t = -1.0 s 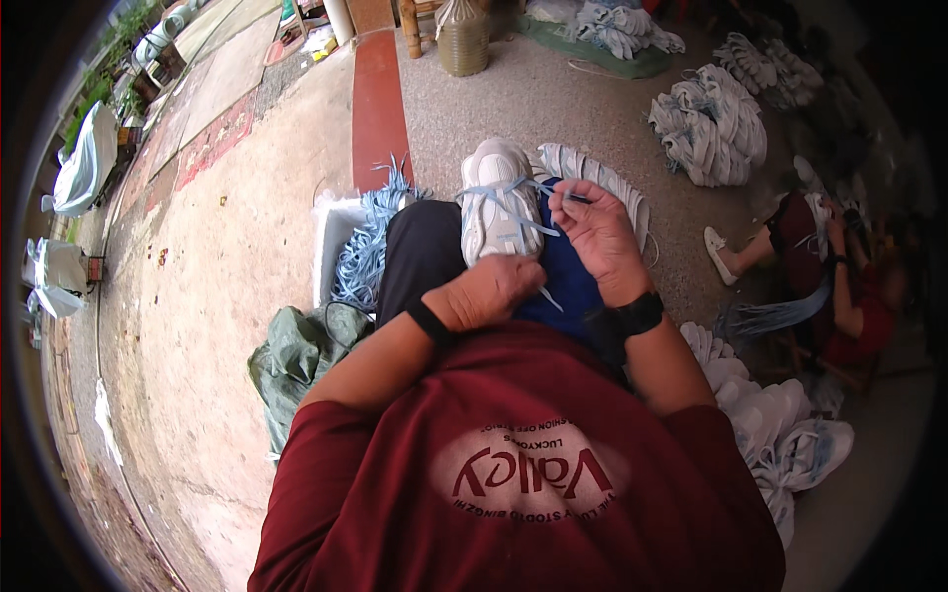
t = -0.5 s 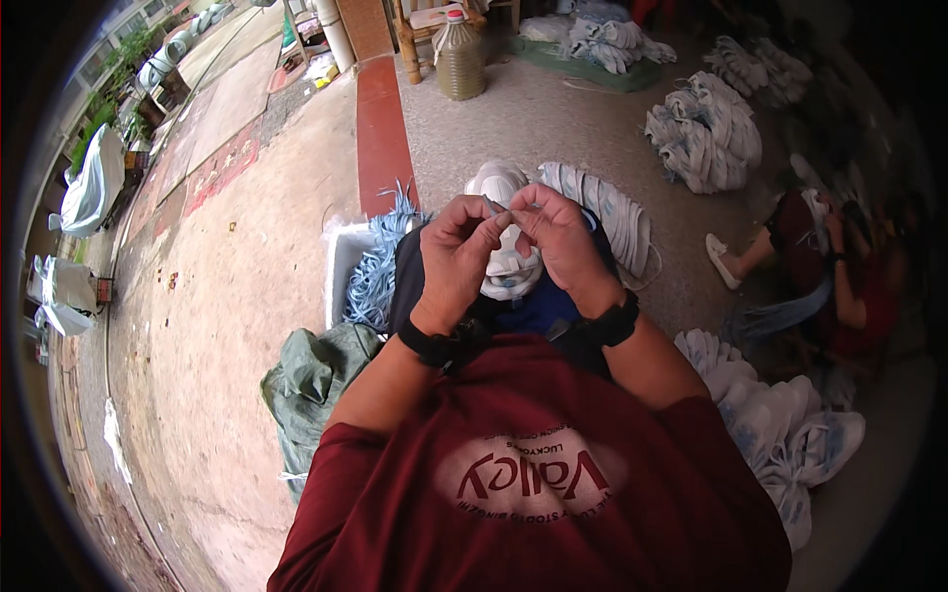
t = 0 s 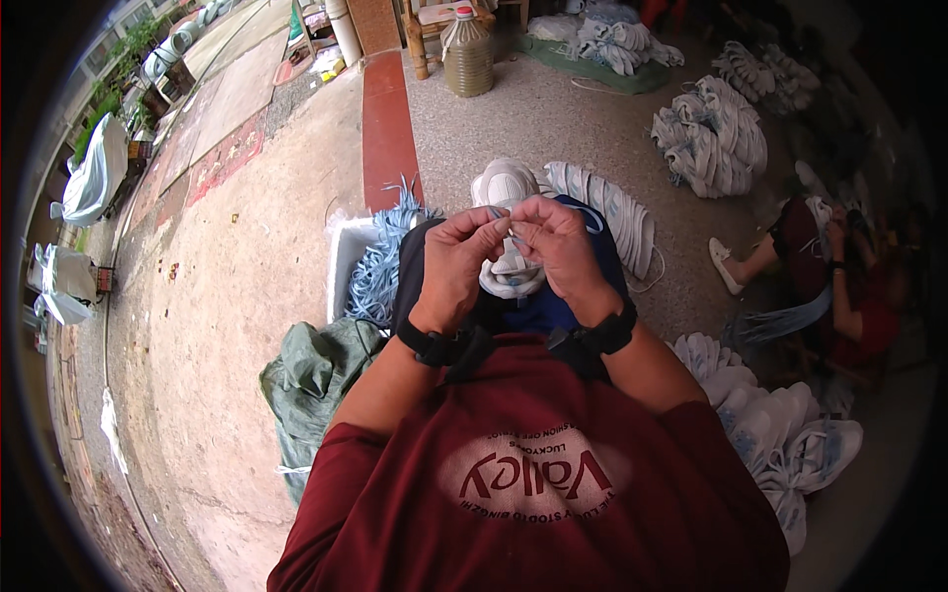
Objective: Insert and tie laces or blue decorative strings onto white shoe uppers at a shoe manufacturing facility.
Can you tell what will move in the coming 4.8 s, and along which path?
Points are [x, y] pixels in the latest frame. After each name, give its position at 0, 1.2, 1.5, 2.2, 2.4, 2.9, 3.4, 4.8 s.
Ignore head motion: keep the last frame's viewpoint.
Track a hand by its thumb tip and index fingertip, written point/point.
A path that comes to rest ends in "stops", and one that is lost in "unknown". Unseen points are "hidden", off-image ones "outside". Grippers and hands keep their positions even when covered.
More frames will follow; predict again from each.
light blue shoelace: [504, 216] [515, 183] [615, 126] [505, 270] [505, 274] [503, 277] [497, 285] [528, 304]
left hand: [502, 222]/[508, 217] [517, 278]/[510, 242] [520, 253]/[508, 215] [559, 298]/[543, 296] [556, 299]/[539, 299] [557, 294]/[540, 300] [559, 298]/[542, 301] [585, 339]/[580, 348]
right hand: [513, 224]/[513, 224] [565, 64]/[564, 79] unknown

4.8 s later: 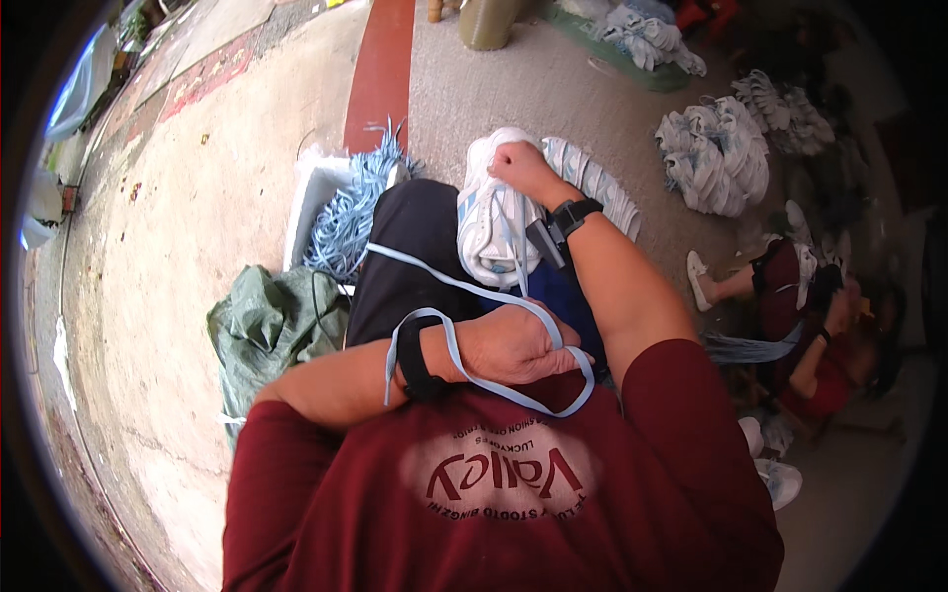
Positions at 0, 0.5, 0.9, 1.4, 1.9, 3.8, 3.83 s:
light blue shoelace: [511, 296] [530, 234] [512, 303] [494, 292] [495, 293] [501, 196] [502, 195]
left hand: [578, 359]/[566, 362] [569, 335]/[550, 333] [571, 335]/[538, 339] [572, 330]/[547, 335] [566, 331]/[551, 339] [469, 221]/[468, 208] [473, 216]/[471, 205]
right hand: [489, 172]/[501, 173] [462, 372]/[467, 336] [427, 418]/[427, 376] [350, 462]/[325, 420] [434, 472]/[429, 422] [520, 207]/[534, 207] [523, 203]/[535, 203]

